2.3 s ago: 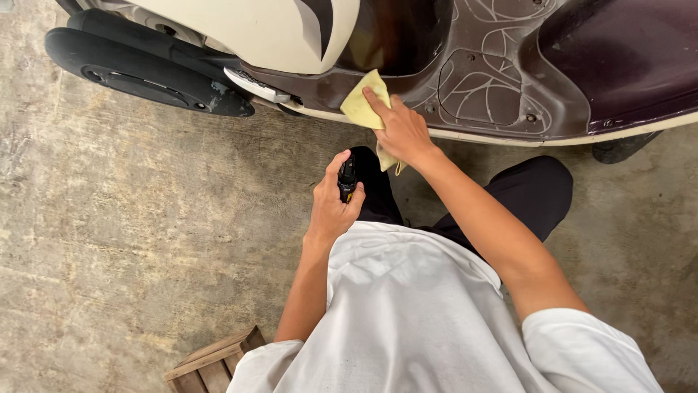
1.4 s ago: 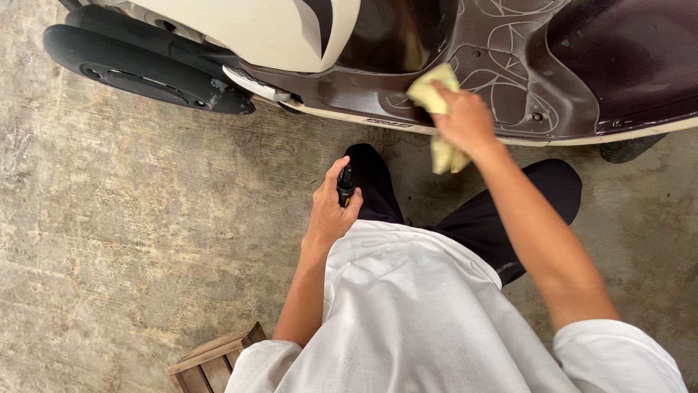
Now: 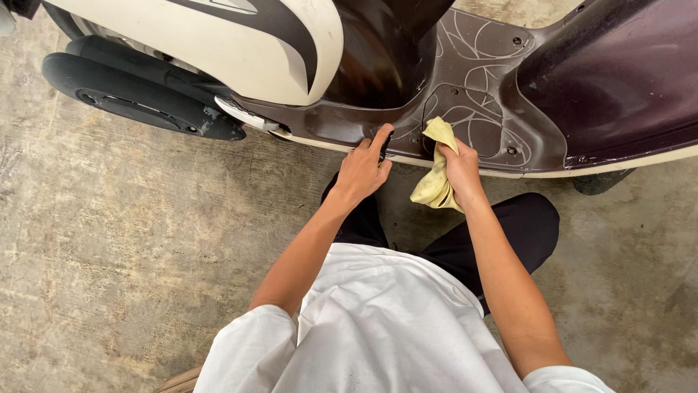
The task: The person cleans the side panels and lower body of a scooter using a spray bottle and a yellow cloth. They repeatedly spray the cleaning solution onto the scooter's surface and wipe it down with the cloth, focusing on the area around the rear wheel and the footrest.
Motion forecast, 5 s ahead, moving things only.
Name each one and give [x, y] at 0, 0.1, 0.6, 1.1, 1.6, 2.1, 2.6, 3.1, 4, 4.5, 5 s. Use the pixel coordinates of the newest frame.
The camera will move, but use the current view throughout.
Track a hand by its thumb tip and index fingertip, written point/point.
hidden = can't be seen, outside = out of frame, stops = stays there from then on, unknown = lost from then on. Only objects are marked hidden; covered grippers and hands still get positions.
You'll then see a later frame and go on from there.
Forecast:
small black spray bottle: [384, 147] [383, 148] [372, 126] [371, 133] [373, 134] [373, 131] [370, 128] [367, 121] stops
yellow cloth: [437, 167] [437, 167] [397, 146] [384, 171] [395, 169] [417, 149] [412, 157] [415, 148] [423, 144] [414, 147] [415, 147]
left hand: [386, 161]/[388, 123] [385, 158]/[388, 120] [371, 142]/[385, 103] [373, 146]/[384, 108] [376, 148]/[386, 110] [379, 145]/[387, 104] [377, 143]/[382, 101] [372, 139]/[379, 94] stops
right hand: [441, 143]/[435, 134] [440, 144]/[436, 133] [400, 154]/[385, 118] [376, 153]/[384, 138] [385, 153]/[394, 145] [413, 144]/[418, 123] [413, 159]/[412, 127] [410, 143]/[418, 114] [422, 138]/[430, 124] [407, 145]/[418, 113] [406, 144]/[418, 114]

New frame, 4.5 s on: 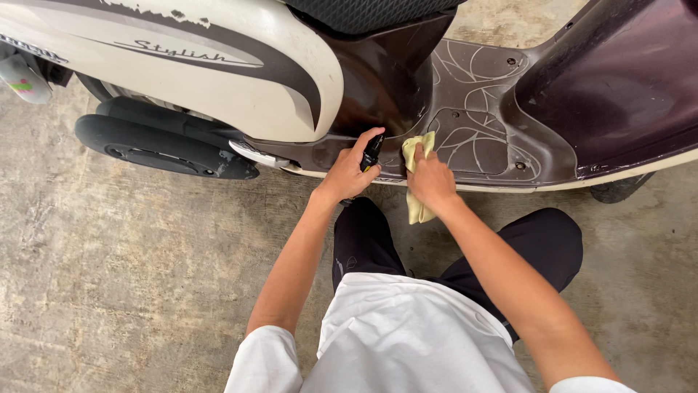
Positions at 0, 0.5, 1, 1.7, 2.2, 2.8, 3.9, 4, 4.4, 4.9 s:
small black spray bottle: [372, 152] [371, 153] [371, 153] [372, 153] [370, 149] [369, 151] [363, 152] [371, 155] [403, 157] [405, 156]
yellow cloth: [419, 175] [420, 175] [421, 174] [407, 180] [392, 196] [415, 186] [404, 196] [428, 184] [463, 172] [451, 174]
left hand: [378, 167]/[380, 126] [378, 168]/[381, 128] [379, 170]/[381, 129] [379, 168]/[381, 127] [376, 165]/[380, 124] [378, 165]/[380, 123] [371, 166]/[375, 126] [376, 170]/[383, 130] [403, 171]/[413, 134] [406, 170]/[418, 130]
right hand: [412, 173]/[420, 141] [411, 172]/[421, 143] [411, 172]/[421, 143] [401, 169]/[411, 148] [386, 179]/[387, 165] [407, 182]/[401, 155] [394, 183]/[394, 177] [418, 169]/[415, 171] [468, 149]/[460, 152] [452, 156]/[450, 148]

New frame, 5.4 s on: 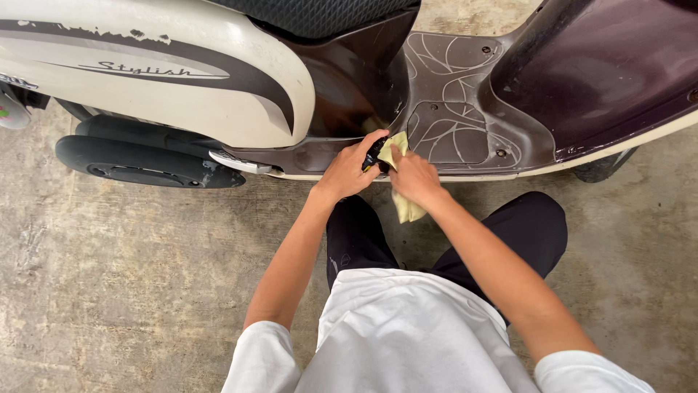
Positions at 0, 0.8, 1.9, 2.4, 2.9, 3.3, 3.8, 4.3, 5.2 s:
small black spray bottle: [374, 154] [372, 152] [355, 147] [351, 142] stops
yellow cloth: [401, 176] [416, 145] [421, 171] [409, 175] [384, 176] [384, 175] [376, 180] [396, 173] [382, 174]
left hand: [376, 168]/[384, 130] [373, 168]/[383, 128] [359, 160]/[362, 136] [359, 158]/[360, 134] [358, 156]/[358, 135] stops
right hand: [394, 170]/[396, 146] [410, 131]/[416, 133] [420, 177]/[400, 160] [399, 178]/[380, 158] [389, 178]/[365, 156] [386, 179]/[362, 158] [385, 183]/[360, 161] [394, 182]/[376, 157] [389, 182]/[370, 157]

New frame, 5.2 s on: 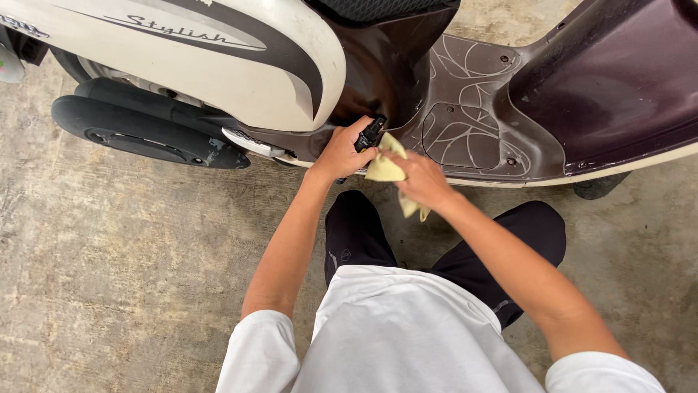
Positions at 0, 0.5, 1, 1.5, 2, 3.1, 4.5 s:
yellow cloth: [394, 170] [399, 174] [419, 168] [419, 167] [439, 165] [396, 174] [438, 160]
right hand: [400, 179]/[384, 152] [395, 180]/[392, 155] [416, 174]/[408, 153] [403, 159]/[412, 146] [423, 154]/[420, 142] [389, 169]/[385, 158] [432, 139]/[432, 140]

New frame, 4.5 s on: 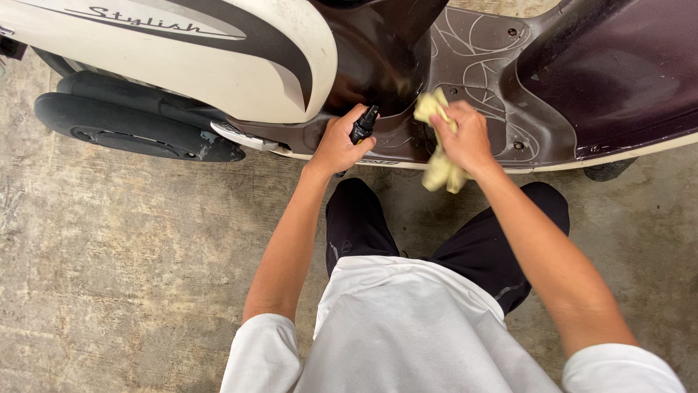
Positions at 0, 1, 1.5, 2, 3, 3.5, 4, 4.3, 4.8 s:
small black spray bottle: [363, 126] [363, 129] [363, 129] [363, 127] [356, 131] [360, 131] [360, 128] [361, 147] [355, 191]
yellow cloth: [440, 142] [411, 91] [415, 138] [419, 125] [410, 134] [413, 133] [408, 134] [390, 120] [386, 150]
left hand: [373, 139]/[376, 118] [373, 142]/[375, 120] [374, 143]/[375, 121] [374, 141]/[374, 121] [368, 145]/[368, 125] [371, 144]/[370, 125] [370, 144]/[363, 129] [370, 158]/[365, 140] [363, 200]/[359, 179]
right hand: [433, 120]/[433, 121] [405, 88]/[415, 63] [412, 112]/[427, 108] [413, 118]/[417, 100] [402, 114]/[411, 95] [418, 100]/[422, 102] [406, 125]/[412, 103] [388, 129]/[383, 103] [381, 160]/[371, 139]

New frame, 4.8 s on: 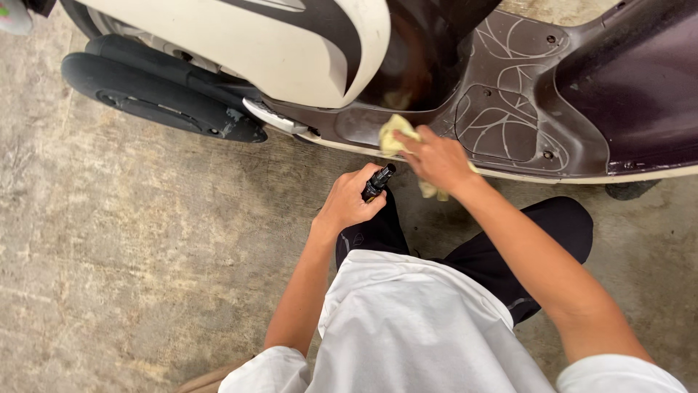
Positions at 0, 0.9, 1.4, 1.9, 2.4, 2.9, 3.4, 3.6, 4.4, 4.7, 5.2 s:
small black spray bottle: [376, 183] [380, 181] [363, 164] [364, 168] [367, 172] [351, 176] [355, 179] [361, 181] [383, 185] [381, 185] [392, 188]
yellow cloth: [409, 147] [389, 138] [420, 142] [404, 138] [360, 131] [357, 125] [394, 130] [453, 139] [427, 143] [472, 164] [432, 149]
left hand: [383, 194]/[383, 172] [389, 190]/[383, 153] [373, 168]/[361, 135] [374, 171]/[359, 137] [376, 177]/[365, 142] [363, 178]/[347, 145] [365, 182]/[352, 150] [372, 183]/[360, 152] [392, 189]/[387, 156] [390, 188]/[384, 155] [402, 192]/[397, 157]
right hand: [403, 157]/[395, 135] [384, 148]/[374, 125] [412, 152]/[413, 130] [402, 151]/[393, 127] [368, 149]/[349, 124] [358, 145]/[349, 121] [396, 147]/[387, 125] [442, 148]/[440, 129] [419, 149]/[419, 128] [460, 166]/[462, 146] [424, 159]/[427, 138]

